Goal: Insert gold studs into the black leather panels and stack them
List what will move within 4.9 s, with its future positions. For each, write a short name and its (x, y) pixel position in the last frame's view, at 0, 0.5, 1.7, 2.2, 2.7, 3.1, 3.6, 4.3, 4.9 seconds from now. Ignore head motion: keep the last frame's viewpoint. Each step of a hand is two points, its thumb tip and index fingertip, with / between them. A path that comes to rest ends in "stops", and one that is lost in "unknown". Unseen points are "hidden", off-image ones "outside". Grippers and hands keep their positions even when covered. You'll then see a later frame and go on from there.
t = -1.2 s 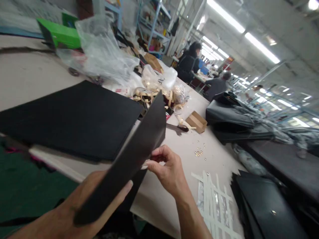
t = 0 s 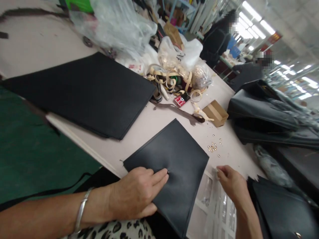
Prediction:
black leather panel: (169, 173) (172, 167) (161, 162) (239, 202) (302, 238) stops
gold stud: (168, 173) (168, 173) (165, 168) (250, 207) (305, 235) stops
right hand: (215, 170)/(214, 171) (171, 173)/(169, 175) (190, 143)/(197, 139) outside outside (171, 199)/(163, 190) (150, 188)/(135, 179) (152, 188)/(133, 177) (140, 174)/(131, 171)

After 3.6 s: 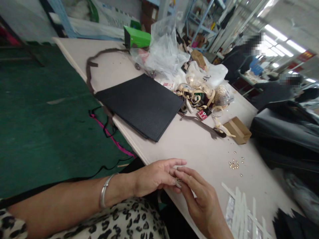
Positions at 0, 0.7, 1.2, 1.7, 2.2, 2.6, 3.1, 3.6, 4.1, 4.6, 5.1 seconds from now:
black leather panel: (142, 105) (142, 105) (142, 105) (147, 111) (152, 151) (153, 160) (160, 159) (192, 175) (186, 174) (189, 179) (192, 179)
gold stud: hidden hidden hidden hidden (158, 155) (158, 158) hidden hidden hidden hidden (191, 184)
left hand: (179, 188)/(189, 166) (179, 181)/(186, 166) (179, 168)/(179, 163) (132, 139)/(133, 138) (134, 146)/(133, 153) (142, 157)/(129, 177) unknown
right hand: (182, 185)/(174, 174) (184, 185)/(172, 171) (177, 171)/(169, 167) (157, 109)/(153, 107) (157, 153)/(152, 153) (155, 159)/(155, 158) (170, 168)/(176, 165) unknown

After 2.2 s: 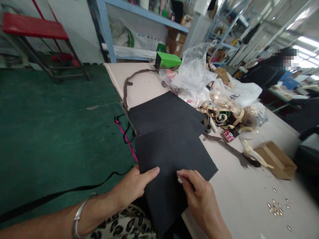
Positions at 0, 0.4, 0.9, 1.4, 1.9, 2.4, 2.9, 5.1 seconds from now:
black leather panel: (172, 169) (175, 181) (184, 183) (223, 213) (213, 208) (216, 214) (218, 213) hidden
gold stud: (178, 175) (181, 182) hidden hidden hidden hidden (222, 223) hidden
left hand: (162, 168)/(157, 172) (173, 185)/(157, 205) unknown
right hand: (183, 178)/(177, 176) (182, 185)/(181, 183) (202, 204)/(207, 200) unknown

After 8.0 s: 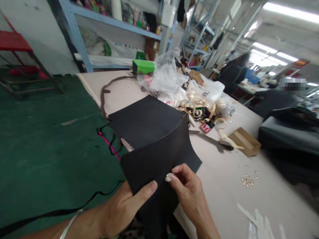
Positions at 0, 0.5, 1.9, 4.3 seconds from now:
black leather panel: (159, 173) (202, 185) (198, 186) outside
gold stud: (166, 179) hidden (199, 192) hidden
left hand: (154, 183)/(164, 170) (178, 196)/(202, 187) (197, 228)/(199, 200) (200, 213)/(202, 188)
right hand: (169, 173)/(172, 175) (222, 191)/(215, 184) (204, 193)/(204, 193) outside

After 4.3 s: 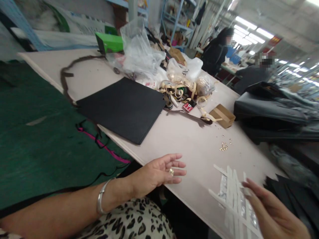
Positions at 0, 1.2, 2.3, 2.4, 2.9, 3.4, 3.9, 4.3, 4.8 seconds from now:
black leather panel: (125, 108) (125, 108) (125, 108) (125, 108) (123, 114) (140, 142) (154, 152) (153, 152) (167, 149)
gold stud: hidden (162, 166) hidden hidden (126, 116) (148, 153) (153, 150) (150, 151) hidden
handful of gold studs: (171, 172) (159, 165) hidden hidden (102, 161) hidden hidden hidden hidden
left hand: (177, 176)/(181, 158) (161, 166)/(167, 144) (145, 163)/(158, 143) (140, 161)/(152, 143) (109, 142)/(116, 139) (124, 150)/(119, 174) (141, 154)/(142, 163) (141, 154)/(141, 166) (154, 159)/(166, 161)
right hand: (245, 194)/(246, 183) (168, 172)/(161, 165) (147, 161)/(142, 159) (141, 159)/(138, 161) (130, 114)/(129, 116) (154, 155)/(145, 152) (153, 150)/(153, 150) (150, 150)/(151, 152) (166, 156)/(170, 156)

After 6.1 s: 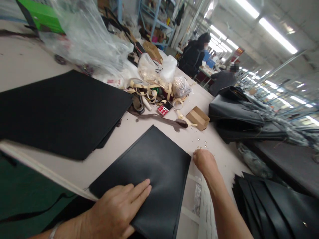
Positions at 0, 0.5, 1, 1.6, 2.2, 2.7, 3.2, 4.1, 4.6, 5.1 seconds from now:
black leather panel: (150, 179) (149, 184) (147, 184) (147, 181) (146, 178) (292, 202) (280, 235) hidden hidden hidden
black leather panel: (67, 112) (67, 112) (67, 112) (67, 112) (67, 112) (67, 112) (67, 112) (67, 112) (77, 132) (97, 180)
gold stud: hidden hidden (148, 186) (148, 189) (148, 183) (276, 196) hidden hidden hidden hidden
gold stud: hidden hidden hidden hidden hidden hidden hidden (89, 170) (81, 146) (112, 175)
handful of gold studs: hidden hidden hidden hidden hidden hidden (142, 213) (60, 191) outside hidden
left hand: (125, 218)/(151, 189) (137, 226)/(150, 190) (138, 227)/(148, 194) (139, 225)/(146, 198) (127, 205)/(148, 200) unknown
right hand: (198, 156)/(195, 158) (200, 156)/(197, 155) (151, 185)/(149, 187) (153, 183)/(153, 185) (188, 172)/(191, 162) outside (209, 228)/(210, 211) (85, 170)/(89, 170) (87, 145)/(85, 149) (111, 177)/(114, 176)

